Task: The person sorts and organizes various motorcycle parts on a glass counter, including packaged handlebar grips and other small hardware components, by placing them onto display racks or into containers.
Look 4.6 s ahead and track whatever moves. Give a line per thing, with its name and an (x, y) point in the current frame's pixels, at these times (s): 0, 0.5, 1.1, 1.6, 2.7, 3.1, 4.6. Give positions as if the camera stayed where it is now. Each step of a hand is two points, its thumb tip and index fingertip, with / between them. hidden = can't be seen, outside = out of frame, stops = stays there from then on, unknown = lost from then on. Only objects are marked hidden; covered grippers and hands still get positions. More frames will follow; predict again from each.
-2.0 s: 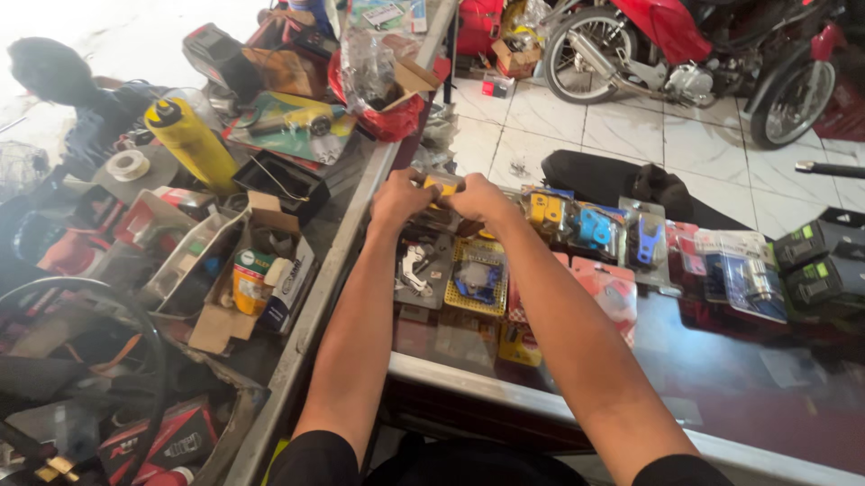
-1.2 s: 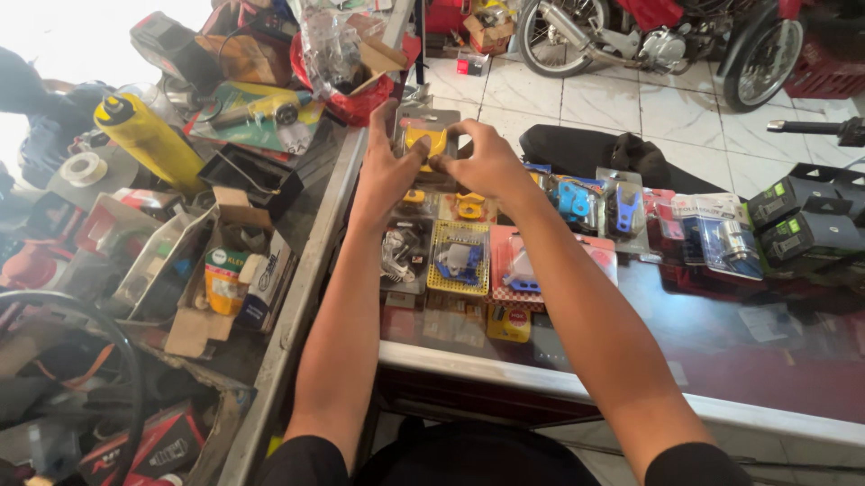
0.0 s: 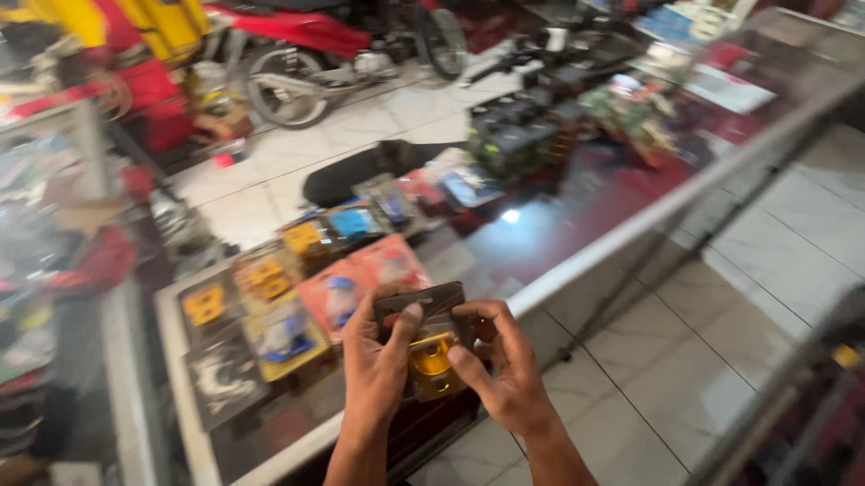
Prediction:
gold clamp in dark blister pack: (428, 346) (692, 470) outside outside hidden hidden hidden
left hand: (414, 310)/(417, 301) (709, 428)/(709, 419) outside outside unknown
right hand: (455, 354)/(459, 317) (729, 443)/(747, 419) outside outside unknown

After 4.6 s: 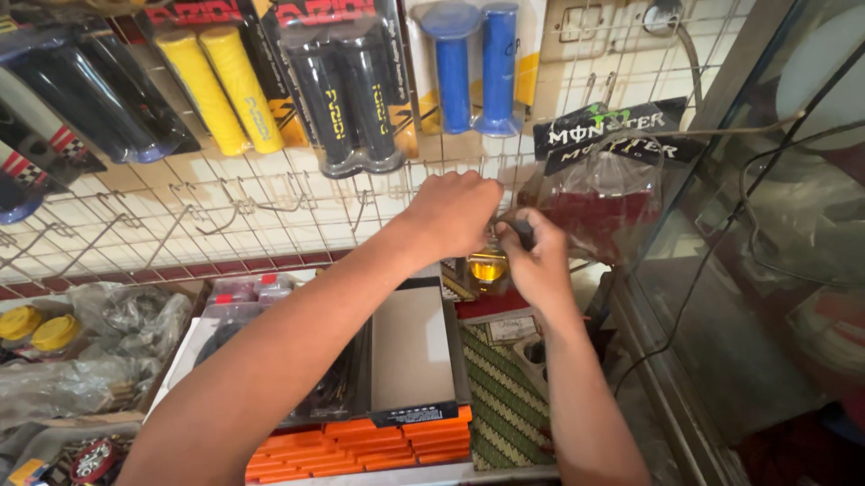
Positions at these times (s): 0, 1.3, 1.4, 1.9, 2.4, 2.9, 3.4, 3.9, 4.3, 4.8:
gold clamp in dark blister pack: (489, 259) (496, 205) (495, 204) (498, 206) (501, 209) (501, 209) hidden hidden hidden hidden
left hand: (480, 235)/(481, 209) (478, 180)/(483, 175) (477, 179)/(480, 177) (475, 201)/(476, 179) (483, 220)/(479, 202) (353, 402)/(331, 376) outside outside unknown
right hand: (500, 228)/(499, 228) (468, 221)/(490, 196) (468, 219)/(490, 195) (467, 224)/(496, 196) (521, 272)/(514, 231) (446, 393)/(426, 367) outside outside unknown

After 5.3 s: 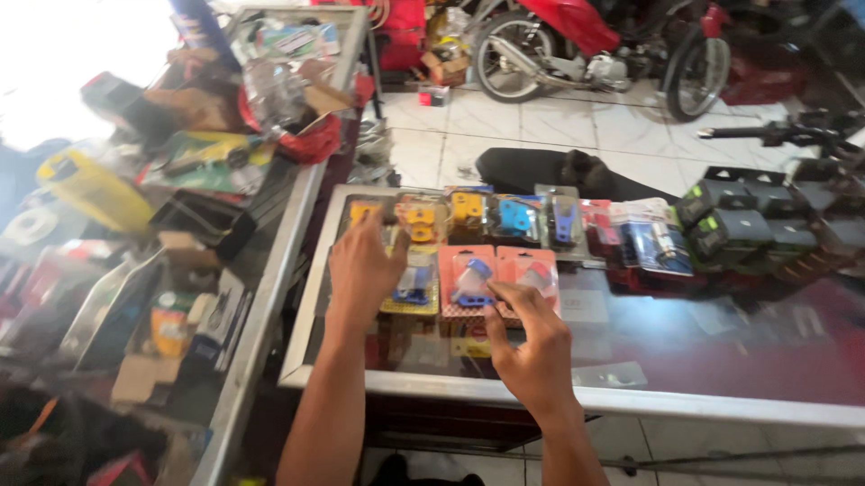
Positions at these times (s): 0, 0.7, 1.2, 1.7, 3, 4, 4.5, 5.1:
gold clamp in dark blister pack: (365, 213) (358, 206) (367, 216) (367, 210) (462, 272) outside outside hidden
left hand: (405, 232)/(386, 213) (361, 200)/(354, 190) (369, 221)/(373, 220) (373, 208)/(362, 206) (451, 268)/(448, 240) outside outside unknown
right hand: (491, 312)/(493, 286) (355, 207)/(377, 193) (355, 208)/(372, 206) (358, 199)/(359, 205) (469, 293)/(506, 247) outside outside unknown

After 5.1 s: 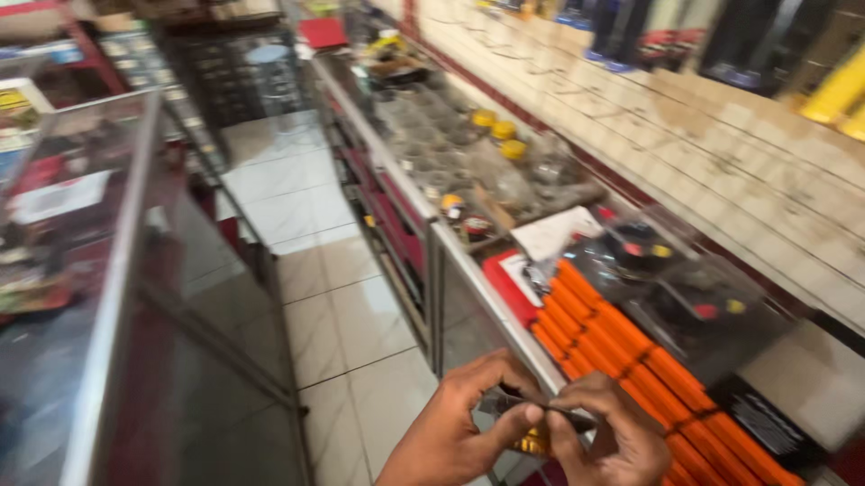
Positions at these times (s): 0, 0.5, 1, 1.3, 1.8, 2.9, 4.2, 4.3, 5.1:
gold clamp in dark blister pack: (535, 431) outside outside outside outside outside outside outside hidden
left hand: (540, 413)/(532, 404) (766, 482)/(743, 452) outside outside outside outside outside outside (481, 324)/(480, 289)
right hand: (553, 406)/(561, 397) outside outside outside outside outside outside outside (505, 347)/(496, 307)

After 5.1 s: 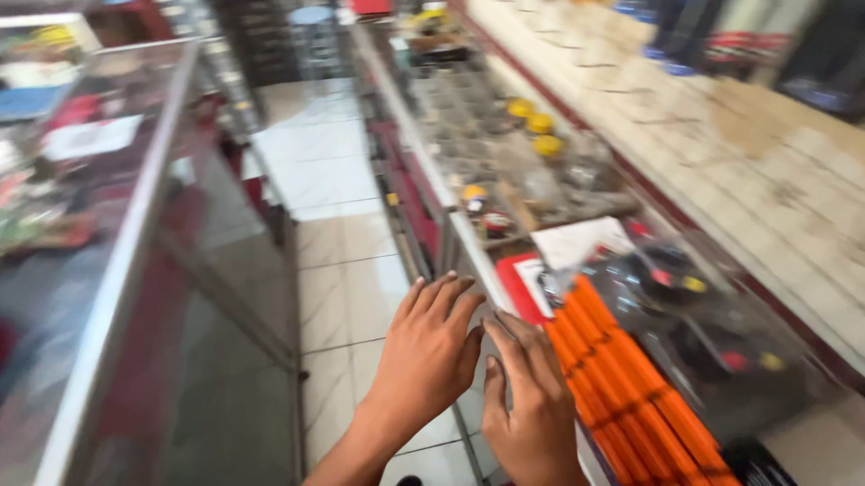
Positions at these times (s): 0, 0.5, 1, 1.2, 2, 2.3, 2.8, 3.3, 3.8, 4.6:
left hand: (475, 332)/(478, 295) (289, 393)/(277, 369) outside/(22, 480) outside outside outside outside outside outside outside
right hand: (495, 361)/(492, 318) (309, 389)/(294, 355) (91, 471)/(59, 441) outside outside outside outside outside outside outside

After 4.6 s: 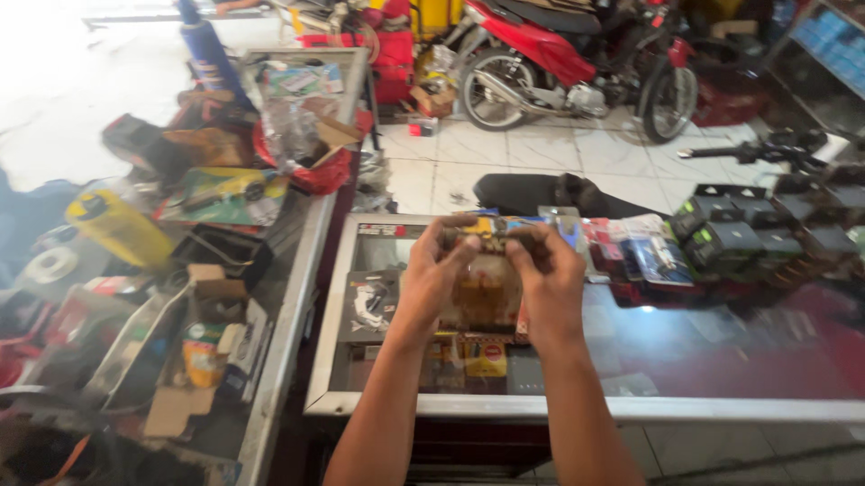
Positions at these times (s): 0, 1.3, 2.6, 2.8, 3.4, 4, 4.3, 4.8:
gold part in clear yellowish pack: (484, 281) outside hidden hidden hidden hidden hidden hidden
left hand: (473, 244)/(475, 227) outside unknown
right hand: (512, 245)/(509, 240) outside unknown

